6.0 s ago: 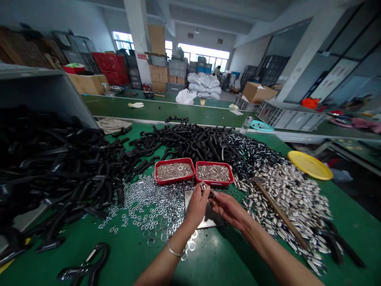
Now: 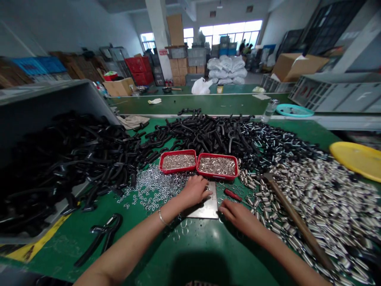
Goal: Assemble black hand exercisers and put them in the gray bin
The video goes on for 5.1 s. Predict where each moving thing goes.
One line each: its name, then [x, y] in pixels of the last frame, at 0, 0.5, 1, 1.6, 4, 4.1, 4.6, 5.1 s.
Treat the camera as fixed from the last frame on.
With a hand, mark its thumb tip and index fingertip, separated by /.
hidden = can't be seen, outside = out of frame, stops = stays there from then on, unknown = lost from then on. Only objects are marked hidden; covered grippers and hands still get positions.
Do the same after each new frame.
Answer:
wooden-handled hammer: [296, 217] [292, 210] [300, 211] [266, 228] [225, 208] stops
black exerciser handle with spring mount: [204, 193] [196, 198] [196, 198] [198, 199] [205, 210] [204, 213] [208, 223] [209, 218]
black hooked exerciser handle: hidden hidden hidden hidden [164, 160] [177, 189] [191, 212] [200, 198]
left hand: [210, 189]/[208, 186] [208, 166]/[210, 167] [210, 166]/[210, 167] [197, 188]/[198, 190] [168, 149]/[169, 149] [183, 174]/[184, 176] [200, 193]/[202, 200] [202, 195]/[201, 195]
right hand: [220, 208]/[223, 213] [276, 198]/[276, 198] [278, 190]/[283, 191] [249, 204]/[249, 205] [208, 191]/[209, 197] [207, 191]/[209, 197] [206, 197]/[208, 199] [209, 196]/[210, 200]

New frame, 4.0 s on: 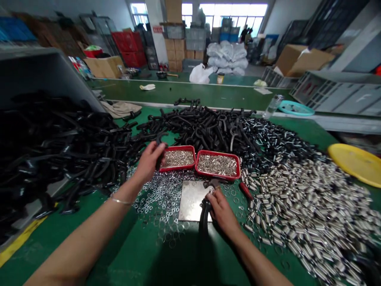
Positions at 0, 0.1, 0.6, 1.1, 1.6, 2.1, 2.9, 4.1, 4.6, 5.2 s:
wooden-handled hammer: [225, 205] [225, 205] [225, 205] [225, 205] [225, 205] [225, 205] [225, 205] [225, 205] [234, 223] [242, 219]
black exerciser handle with spring mount: [205, 213] [204, 217] [209, 230] [211, 225] [206, 222] [198, 220] [198, 220] [198, 220] [199, 219] [205, 216]
black hooked exerciser handle: [160, 157] [175, 192] [191, 217] [200, 201] [200, 216] [193, 206] [193, 206] [194, 204] stops
small silver spring: [210, 192] [210, 190] [208, 197] [213, 197] [209, 198] [206, 200] [206, 200] hidden hidden [206, 203]
left hand: [165, 145]/[166, 145] [183, 176]/[183, 177] [201, 197]/[202, 203] [203, 199]/[202, 199] [216, 239]/[203, 211] [204, 166]/[202, 169] [195, 168]/[196, 166] [202, 200]/[200, 201] [202, 201]/[200, 201] [204, 218]/[203, 201]
right hand: [209, 194]/[210, 200] [208, 193]/[210, 200] [208, 201]/[210, 203] [212, 202]/[213, 205] [204, 216]/[204, 219] [218, 165]/[220, 166] [217, 176]/[213, 175] [210, 190]/[208, 190] [220, 198]/[227, 197] [231, 214]/[234, 213]

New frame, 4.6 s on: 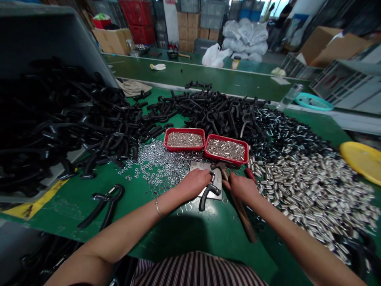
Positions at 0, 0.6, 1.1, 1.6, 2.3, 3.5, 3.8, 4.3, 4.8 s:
wooden-handled hammer: [237, 203] [248, 198] [251, 202] [254, 225] stops
red-handled screwdriver: [251, 176] [251, 176] [251, 176] [248, 173] [238, 176] [219, 166] [214, 169] [217, 160] [227, 181]
black exerciser handle with spring mount: [205, 195] [211, 193] [210, 190] [193, 179] [199, 186] stops
black hooked exerciser handle: [204, 181] [204, 181] [205, 180] [207, 182] [212, 185] [211, 188] [209, 190] [211, 186] [211, 187]
small silver spring: hidden [213, 183] [213, 181] [204, 167] [204, 170] stops
left hand: [209, 181]/[206, 181] [209, 195]/[210, 181] [209, 192]/[205, 170] [196, 180]/[196, 169] [202, 185]/[200, 176] [202, 185]/[200, 177] [202, 185]/[200, 176] [202, 186]/[200, 176] [196, 164]/[198, 159]
right hand: [225, 181]/[232, 181] [237, 193]/[239, 193] [243, 197]/[243, 203] [249, 178]/[253, 181] [237, 170]/[241, 180] [215, 167]/[217, 167] [209, 173]/[212, 172] [217, 161]/[217, 162] [230, 179]/[234, 180]

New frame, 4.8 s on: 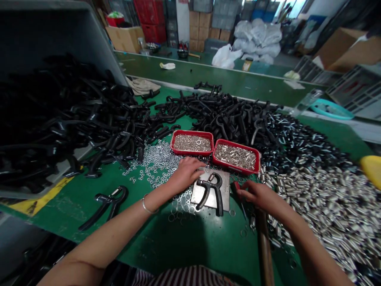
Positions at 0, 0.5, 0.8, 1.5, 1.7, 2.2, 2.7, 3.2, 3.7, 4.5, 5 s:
red-handled screwdriver: [239, 193] [249, 204] stops
left hand: [205, 170]/[207, 165] [187, 142]/[187, 143] [197, 153]/[197, 154] [214, 184]/[212, 185] [215, 189]/[212, 189] [209, 187]/[213, 184] [181, 140]/[180, 141] [181, 140]/[182, 140] [179, 137]/[181, 135] [200, 174]/[201, 176] [199, 176]/[200, 177]
right hand: [241, 189]/[244, 190] [203, 146]/[204, 147] [204, 145]/[204, 145] [236, 175]/[235, 175] [236, 191]/[235, 192] [248, 208]/[244, 208] [233, 205]/[233, 207] [239, 198]/[237, 200] [239, 197]/[243, 196] [223, 187]/[225, 190] [215, 184]/[215, 185]

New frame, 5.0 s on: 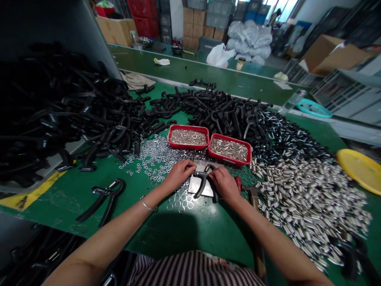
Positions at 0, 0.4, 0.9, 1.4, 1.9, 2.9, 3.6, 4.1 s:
wooden-handled hammer: [257, 227] [257, 227] [257, 227] [257, 229] [266, 222] [253, 209] [250, 204] [242, 184]
left hand: [195, 167]/[196, 168] [195, 169]/[196, 169] [198, 171]/[198, 172] [204, 175]/[202, 176] [192, 170]/[192, 170] [215, 164]/[215, 166] [215, 169]/[213, 169] [210, 183]/[210, 181]
right hand: [210, 175]/[210, 176] [210, 176]/[210, 177] [210, 181]/[209, 183] [252, 215]/[256, 211] [254, 207]/[251, 196] [246, 191]/[242, 190] [245, 191]/[239, 186] [231, 178]/[229, 179]

